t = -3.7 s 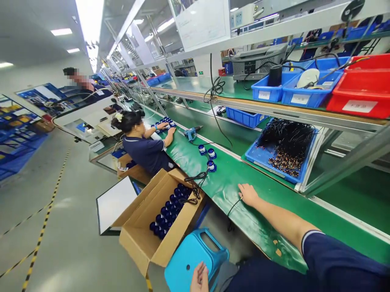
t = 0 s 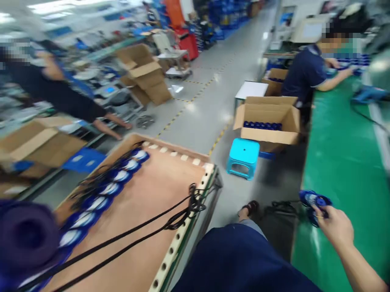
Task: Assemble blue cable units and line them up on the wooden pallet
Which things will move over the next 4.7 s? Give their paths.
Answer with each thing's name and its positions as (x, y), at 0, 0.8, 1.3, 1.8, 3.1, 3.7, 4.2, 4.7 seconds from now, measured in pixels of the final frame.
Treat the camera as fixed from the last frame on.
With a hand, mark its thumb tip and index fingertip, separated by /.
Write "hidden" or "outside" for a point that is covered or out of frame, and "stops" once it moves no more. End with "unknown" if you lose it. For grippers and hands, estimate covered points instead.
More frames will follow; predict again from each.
pair of blue units with black cables: (316, 204) outside outside outside outside outside outside outside

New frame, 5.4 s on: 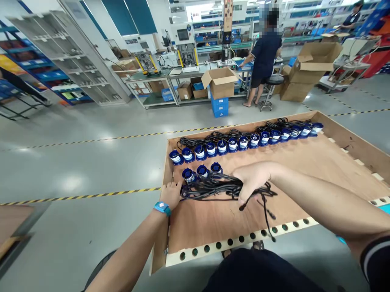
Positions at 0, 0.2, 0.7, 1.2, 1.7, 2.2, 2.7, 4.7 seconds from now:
pair of blue units with black cables: (186, 181) (185, 181) (179, 178) (179, 180) (181, 179) (173, 181) (175, 180) hidden
pair of blue units with black cables: (210, 170) (207, 170) (202, 168) (202, 170) (207, 172) (207, 173) (212, 170) hidden
left hand: (183, 192)/(182, 180) (176, 188)/(181, 178) (201, 190)/(181, 170) (192, 166)/(190, 167) (191, 175)/(181, 165) (202, 176)/(195, 157) (212, 169)/(209, 162) outside
right hand: (242, 205)/(242, 200) (229, 171)/(223, 165) (203, 144)/(202, 139) (204, 153)/(193, 150) (200, 167)/(195, 162) (217, 158)/(215, 152) (226, 168)/(223, 160) outside

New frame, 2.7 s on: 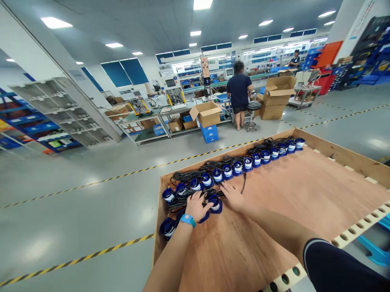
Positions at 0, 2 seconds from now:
left hand: (211, 203)/(206, 195) outside

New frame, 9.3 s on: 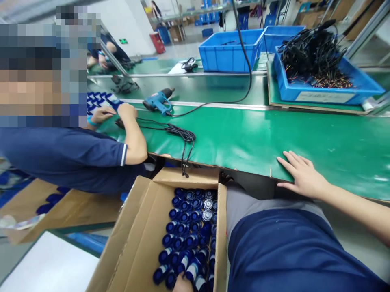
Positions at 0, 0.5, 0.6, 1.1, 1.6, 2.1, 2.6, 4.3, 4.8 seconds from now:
bunch of blue labelled housings: (187, 254) (178, 246) (176, 244) (228, 143) (267, 118) (264, 121) (259, 118) stops
right hand: (277, 183)/(277, 159) (267, 155)/(265, 141) (263, 151)/(262, 139) (276, 128)/(273, 132) (280, 124)/(277, 128) (277, 135)/(272, 138) (290, 137)/(270, 156) (292, 185)/(272, 168) (262, 175)/(256, 154)

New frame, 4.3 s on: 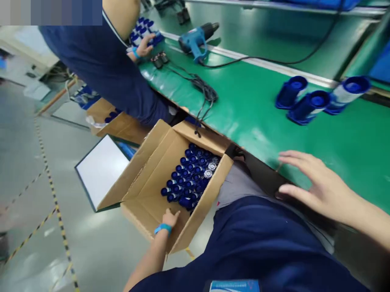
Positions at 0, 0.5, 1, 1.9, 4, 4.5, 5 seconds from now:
bunch of blue labelled housings: (185, 203) (188, 202) (190, 202) (194, 203) (234, 129) (372, 136) (386, 123)
left hand: (178, 210)/(172, 208) (190, 206)/(182, 203) unknown
right hand: (287, 192)/(279, 166) (266, 167)/(274, 144) (266, 166)/(276, 144) (268, 167)/(274, 145) (245, 187)/(246, 178) unknown

